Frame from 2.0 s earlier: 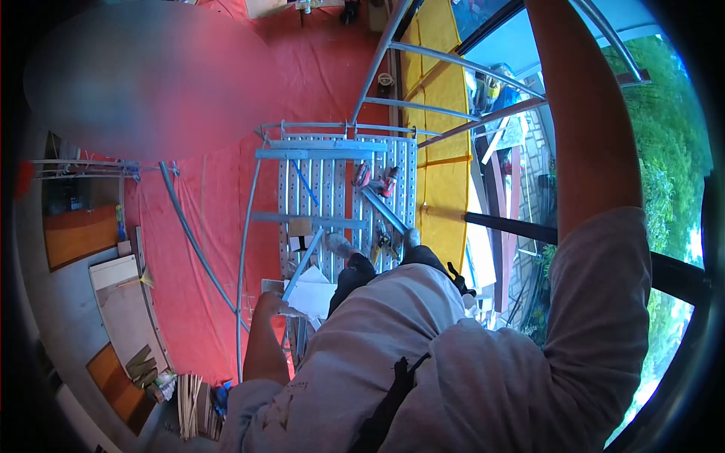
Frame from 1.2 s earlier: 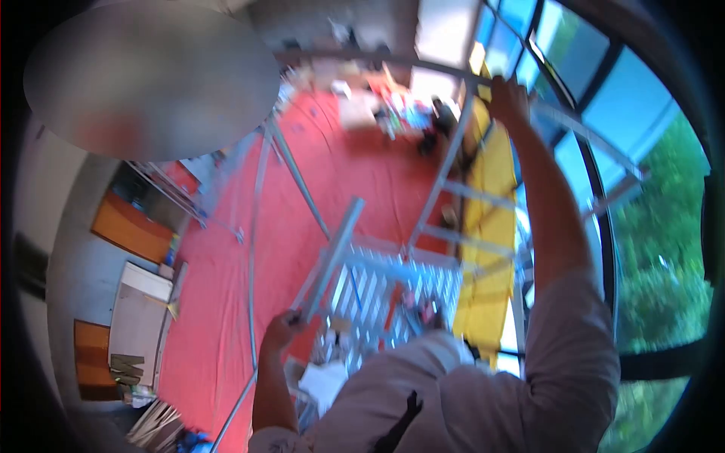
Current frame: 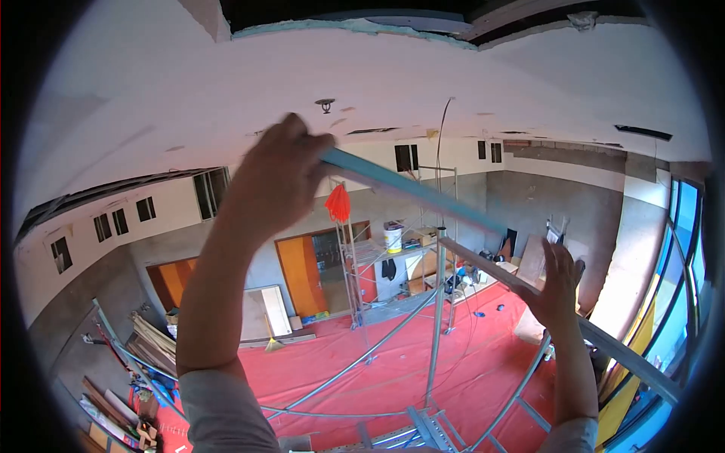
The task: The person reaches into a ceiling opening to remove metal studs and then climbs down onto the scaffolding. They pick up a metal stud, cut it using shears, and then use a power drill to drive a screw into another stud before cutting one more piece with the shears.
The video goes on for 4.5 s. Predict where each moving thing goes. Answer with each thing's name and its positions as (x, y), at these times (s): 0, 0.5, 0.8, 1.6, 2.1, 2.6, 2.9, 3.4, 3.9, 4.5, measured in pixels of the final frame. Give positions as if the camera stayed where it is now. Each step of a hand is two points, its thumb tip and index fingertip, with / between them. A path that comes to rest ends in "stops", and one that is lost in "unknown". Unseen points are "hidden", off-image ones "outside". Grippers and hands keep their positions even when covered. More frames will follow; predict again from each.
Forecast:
short grey metal stud: (402, 187) (510, 252) (541, 268) (544, 275) (546, 275) (547, 275) (547, 274) (549, 274) (550, 274) (543, 252)
grey metal channel: (402, 20) (402, 20) (402, 20) (398, 18) (408, 18) (418, 17) (417, 18) (417, 19) (425, 15) (401, 14)
left hand: (329, 169)/(326, 146) (354, 18)/(334, 1) (285, 12)/(278, 12) (271, 13)/(258, 17) (306, 3)/(281, 5) (373, 23)/(347, 21) (375, 17)/(351, 14) (381, 17)/(355, 16) (411, 20)/(388, 9) (372, 108)/(362, 92)
right hand: (519, 289)/(548, 247) (547, 276)/(552, 263) (570, 291)/(576, 283) (572, 303)/(578, 297) (572, 304)/(579, 298) (572, 304)/(578, 299) (573, 304)/(579, 298) (571, 304)/(577, 298) (571, 302)/(576, 298) (567, 284)/(575, 278)

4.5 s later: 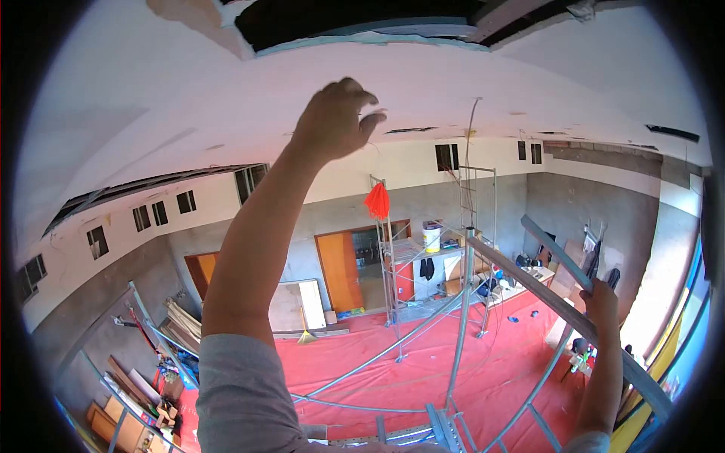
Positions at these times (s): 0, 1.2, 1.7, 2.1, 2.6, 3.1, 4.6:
short grey metal stud: (562, 257) (375, 29) (337, 2) (329, 1) (326, 8) (337, 13) (366, 26)
grey metal channel: (402, 28) (402, 28) (402, 28) (386, 22) (388, 28) hidden (437, 27)
left hand: (379, 116)/(370, 102) (374, 16)/(377, 26) outside outside outside outside/(289, 2) (363, 14)/(359, 19)
right hand: (584, 292)/(592, 286) (435, 81)/(452, 37) (442, 66)/(459, 47) (412, 28)/(431, 36) (413, 37)/(429, 38) (418, 54)/(433, 34) (459, 58)/(481, 59)

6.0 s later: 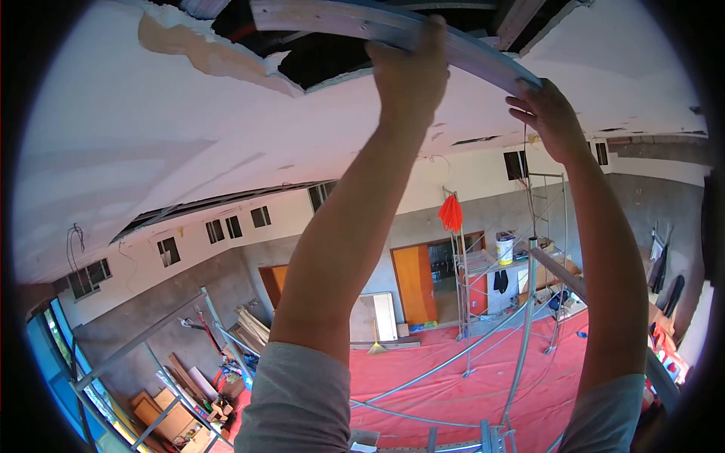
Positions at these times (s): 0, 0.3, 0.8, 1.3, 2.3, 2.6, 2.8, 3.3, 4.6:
short grey metal stud: (413, 32) (356, 31) (333, 36) (339, 42) (335, 46) (337, 46) (337, 44) (338, 43) (345, 43)
left hand: (439, 22)/(406, 36) (374, 18)/(344, 39) (346, 24)/(329, 35) (331, 28)/(319, 41) (321, 33)/(318, 41) (319, 34)/(312, 41) (321, 34)/(309, 44) (328, 31)/(307, 46) (326, 30)/(328, 43)
right hand: (522, 82)/(519, 84) (476, 65)/(489, 67) (449, 88)/(467, 72) (425, 89)/(447, 68) (422, 96)/(443, 52) (422, 98)/(445, 51) (421, 96)/(446, 51) (424, 96)/(447, 52) (499, 160)/(499, 95)

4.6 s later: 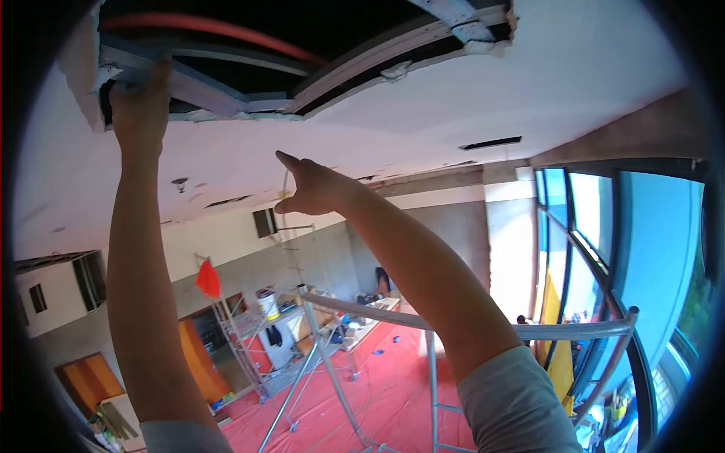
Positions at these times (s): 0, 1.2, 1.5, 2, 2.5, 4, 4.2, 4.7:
short grey metal stud: (170, 79) (166, 84) (166, 82) (169, 79) (167, 77) outside outside hidden
left hand: (166, 58)/(154, 74) (158, 63)/(131, 74) (158, 61)/(131, 70) (168, 62)/(143, 73) (168, 59)/(145, 74) outside outside unknown
right hand: (282, 212)/(284, 154) (339, 223)/(339, 163) (382, 310)/(375, 264) (416, 342)/(424, 311) (415, 337)/(426, 311) (413, 330)/(429, 313) (416, 326)/(438, 309) (421, 321)/(442, 307)

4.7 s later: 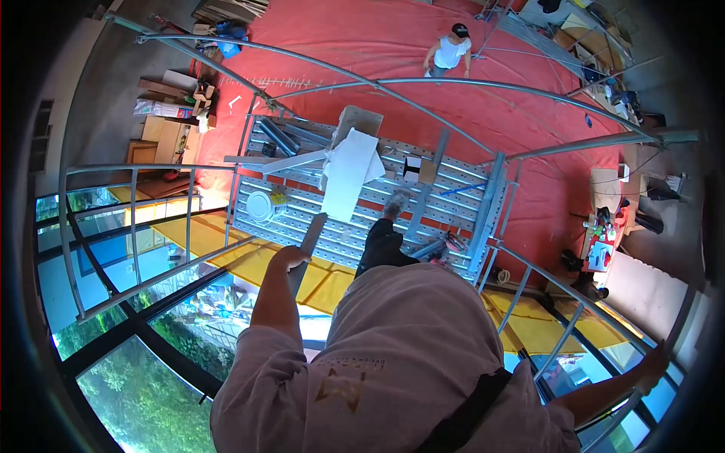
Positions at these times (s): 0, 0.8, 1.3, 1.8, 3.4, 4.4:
short grey metal stud: (304, 256) (315, 188) (319, 165) (356, 142) (471, 149) (652, 397)
left hand: (310, 260)/(302, 258) (316, 196)/(312, 190) (322, 173)/(317, 167) (354, 150)/(353, 135) (466, 165)/(474, 151) (331, 157)/(322, 146)
right hand: (666, 339)/(664, 359) (658, 348)/(660, 364) (657, 348)/(662, 364) (655, 353)/(662, 370) (569, 257)/(582, 239) (645, 388)/(646, 397)

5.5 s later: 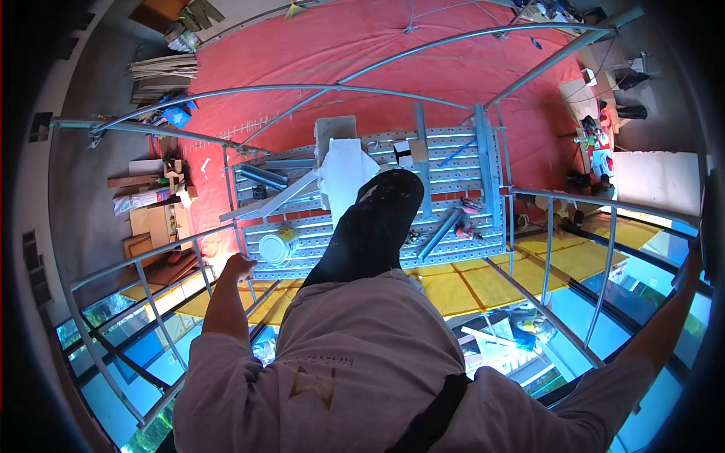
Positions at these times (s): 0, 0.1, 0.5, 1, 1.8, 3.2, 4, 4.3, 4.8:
short grey metal stud: (691, 255) (692, 249) (695, 232) (645, 214) (335, 238) (296, 265) (324, 252) (381, 233) (401, 205)
left hand: (256, 263)/(248, 269) (256, 256)/(248, 258) (263, 239)/(254, 238) (264, 231)/(256, 227) (237, 189)/(237, 185) (235, 226)/(240, 227) (299, 203)/(297, 202) (322, 174)/(315, 173) (345, 153)/(337, 150)
right hand: (688, 236)/(702, 248) (688, 235)/(702, 251) (687, 235)/(705, 251) (624, 227)/(632, 229) (315, 263)/(333, 259) (279, 299)/(301, 293) (302, 278)/(322, 275) (357, 245)/(375, 248) (388, 215)/(400, 215)

